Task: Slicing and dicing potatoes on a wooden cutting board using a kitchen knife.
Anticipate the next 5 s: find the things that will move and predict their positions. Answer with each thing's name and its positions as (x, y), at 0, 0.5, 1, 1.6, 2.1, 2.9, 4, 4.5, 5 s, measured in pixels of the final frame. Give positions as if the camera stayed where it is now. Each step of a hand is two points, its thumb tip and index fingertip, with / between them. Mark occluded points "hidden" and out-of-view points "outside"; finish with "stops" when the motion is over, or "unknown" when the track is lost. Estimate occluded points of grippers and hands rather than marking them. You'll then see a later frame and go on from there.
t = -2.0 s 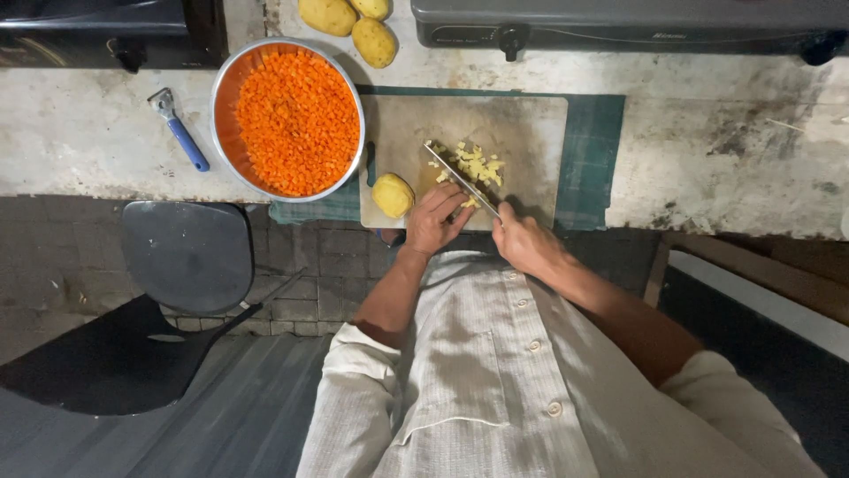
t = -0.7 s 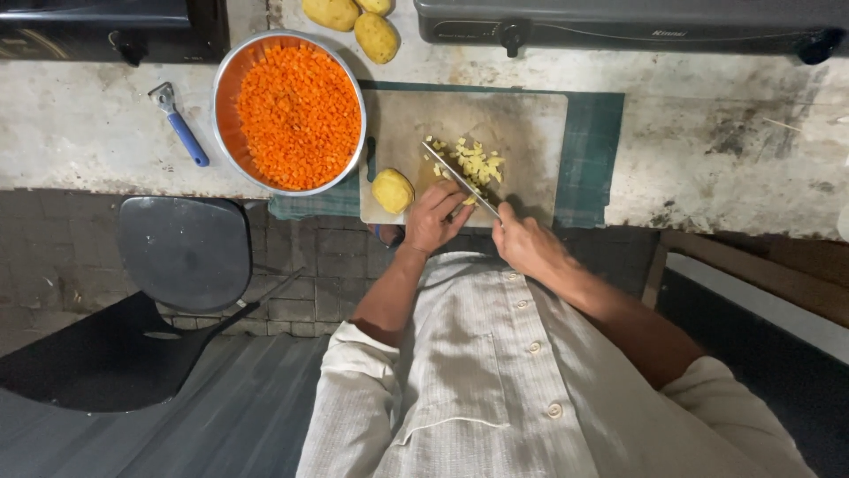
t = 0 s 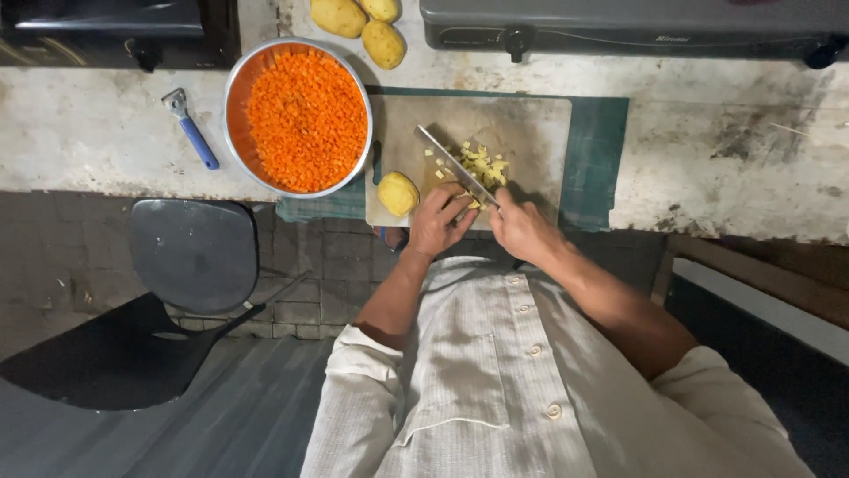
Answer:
steel cleaver with black handle: (463, 171) (471, 191) (468, 191) (453, 171) (462, 184) (448, 173) (472, 163) (476, 142) (479, 142)
left hand: (476, 208)/(474, 202) (471, 210)/(468, 204) (467, 202)/(467, 200) (465, 209)/(468, 204) (458, 204)/(461, 200) (460, 201)/(462, 201) (459, 170)/(457, 162) (475, 187)/(473, 175) (452, 182)/(448, 173)
right hand: (494, 211)/(498, 201) (502, 237)/(510, 227) (496, 235)/(503, 229) (480, 208)/(488, 199) (493, 222)/(499, 215) (475, 209)/(483, 201) (494, 207)/(507, 209) (496, 191)/(507, 196) (507, 196)/(507, 186)

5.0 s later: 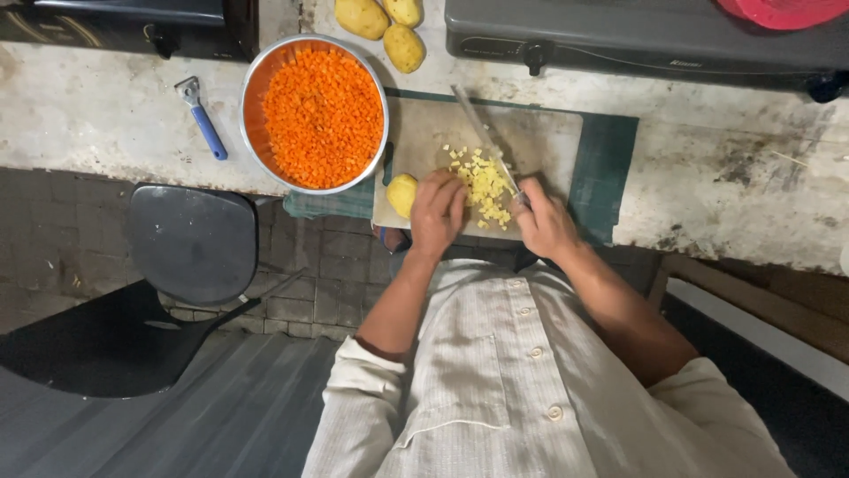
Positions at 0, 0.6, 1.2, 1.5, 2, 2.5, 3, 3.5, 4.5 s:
steel cleaver with black handle: (494, 151) (470, 182) (546, 229) (589, 203) (559, 199) (538, 196) (516, 193) (501, 191) (507, 189)
pile of diced potato: (484, 185) (491, 184) (487, 173) (497, 184) (502, 190) (499, 186) (503, 180) (493, 178) (502, 172)
left hand: (465, 188)/(462, 179) (536, 248)/(543, 192) (509, 210)/(501, 160) (497, 174)/(475, 130) (515, 202)/(512, 160) (512, 218)/(491, 144) (537, 194)/(507, 152) (510, 179)/(497, 157) (516, 165)/(505, 147)
right hand: (518, 205)/(518, 196) (518, 243)/(534, 236) (582, 284)/(595, 283) (612, 255)/(621, 239) (569, 245)/(565, 236) (547, 244)/(543, 234) (509, 237)/(505, 232) (480, 235)/(482, 227) (503, 241)/(511, 218)

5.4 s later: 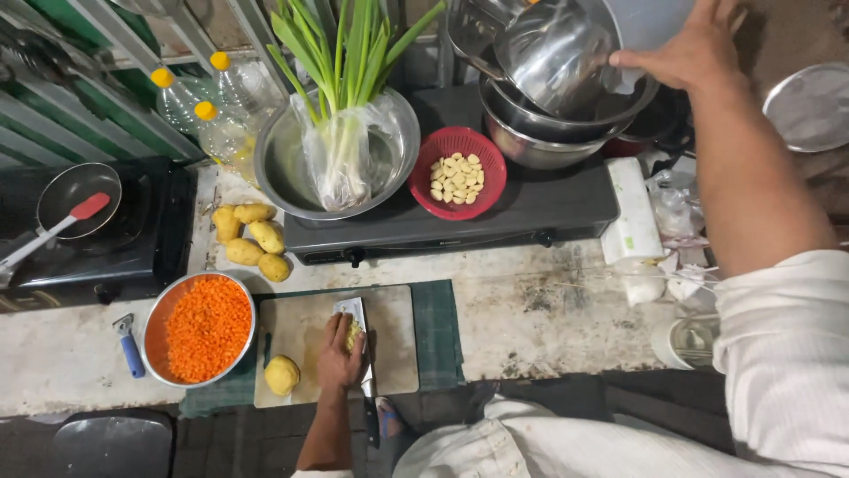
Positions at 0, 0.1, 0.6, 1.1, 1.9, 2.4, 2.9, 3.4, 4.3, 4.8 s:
translucent plastic jug: (653, 21) (658, 17) (663, 9) (730, 169) (571, 307) (601, 280) stops
stainless steel mixing bowl: (557, 56) (557, 56) (557, 56) (557, 56) (557, 56) (557, 56) (557, 59) (578, 21) (512, 260) (457, 339)
right hand: (613, 61)/outside (623, 57)/outside (698, 31)/outside (706, 231)/(754, 213) (591, 328)/(604, 318) (591, 319)/(617, 327) (518, 110)/(567, 20) (568, 76)/outside (571, 249)/(556, 222) (491, 342)/(505, 323)

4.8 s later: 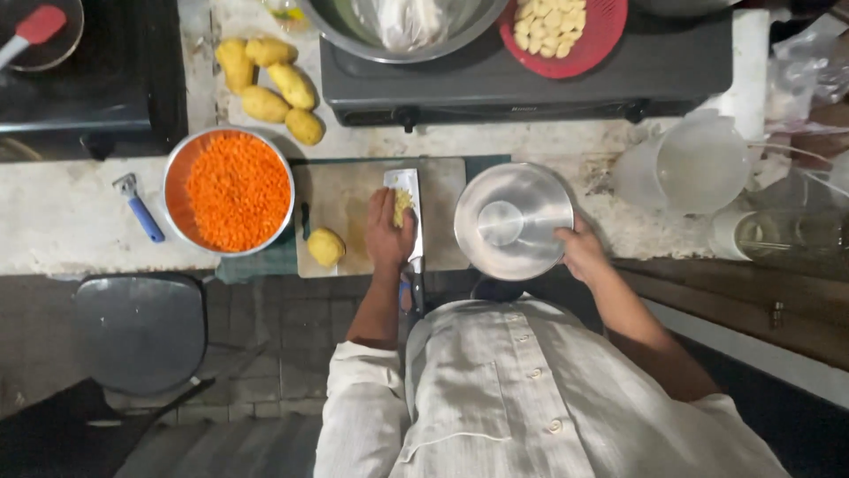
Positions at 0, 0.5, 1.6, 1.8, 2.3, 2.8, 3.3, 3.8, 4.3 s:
steel cleaver with black handle: (413, 226) (413, 226) (402, 225) (422, 227) (530, 287) (578, 255) (577, 271) (447, 252) (400, 250)
pile of diced potato: (401, 206) (408, 211) (403, 210) (420, 215) (505, 206) (513, 228) (500, 212) (500, 220) (500, 220)
left hand: (408, 208)/(392, 190) (425, 233)/(389, 189) (410, 203)/(400, 184) (432, 202)/(422, 182) (521, 193)/(519, 181) (561, 227)/(561, 198) (525, 242)/(516, 210) (387, 228)/(366, 198) (398, 233)/(380, 204)
right hand: (553, 227)/(566, 207) (453, 309)/(456, 295) (393, 283)/(398, 292) (413, 298)/(418, 307) (535, 366)/(538, 376) (590, 325)/(586, 328) (567, 356)/(564, 361) (463, 325)/(460, 321) (410, 302)/(405, 299)

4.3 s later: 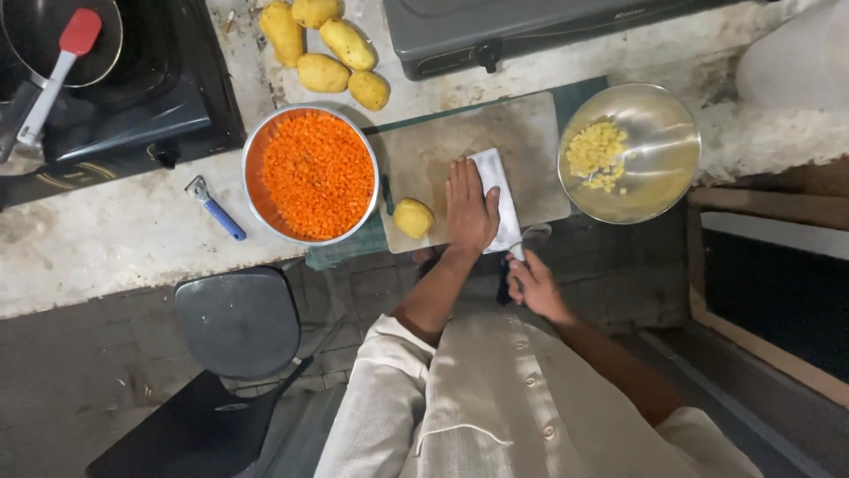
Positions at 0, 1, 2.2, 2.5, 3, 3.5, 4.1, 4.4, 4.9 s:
steel cleaver with black handle: (499, 208) (657, 228) (513, 178) (494, 194) (514, 187) (507, 191) (507, 194) (503, 188) (499, 183)
peeled potato in stacked slices: (413, 218) (413, 218) (415, 218) (441, 209) (473, 191) stops
left hand: (496, 190)/(470, 162) (640, 107)/(639, 109) (430, 236)/(399, 208) (456, 226)/(428, 195) (489, 212)/(483, 195) (490, 203)/(488, 192) stops
right hand: (515, 262)/(509, 259) (625, 308)/(624, 299) (546, 226)/(548, 209) (530, 234)/(532, 219) (538, 240)/(541, 226) (532, 241)/(538, 227) (534, 241)/(541, 227) (529, 236)/(538, 226) (524, 227)/(532, 212)

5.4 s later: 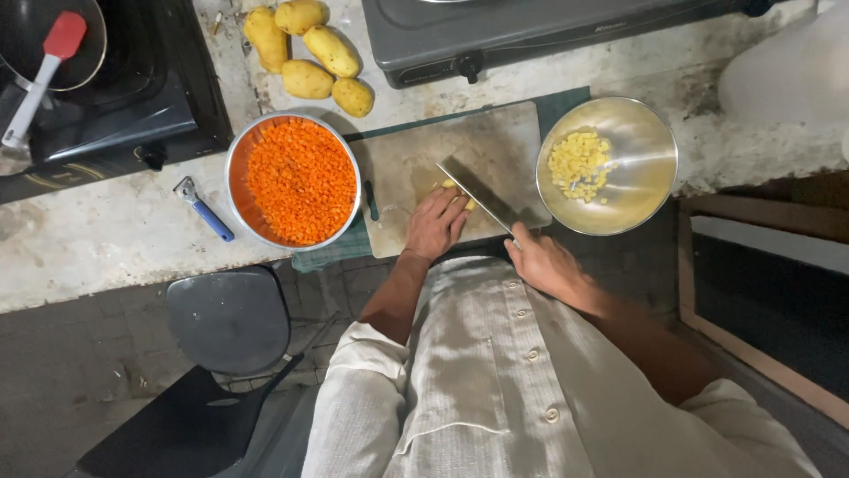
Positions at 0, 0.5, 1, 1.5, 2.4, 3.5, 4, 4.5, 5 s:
right hand: (509, 247)/(517, 238) (501, 239)/(508, 230) (499, 231)/(507, 215) (511, 250)/(518, 242) (500, 237)/(503, 222) (510, 254)/(519, 247) (503, 243)/(509, 233) (495, 229)/(503, 208) (500, 240)/(507, 220)

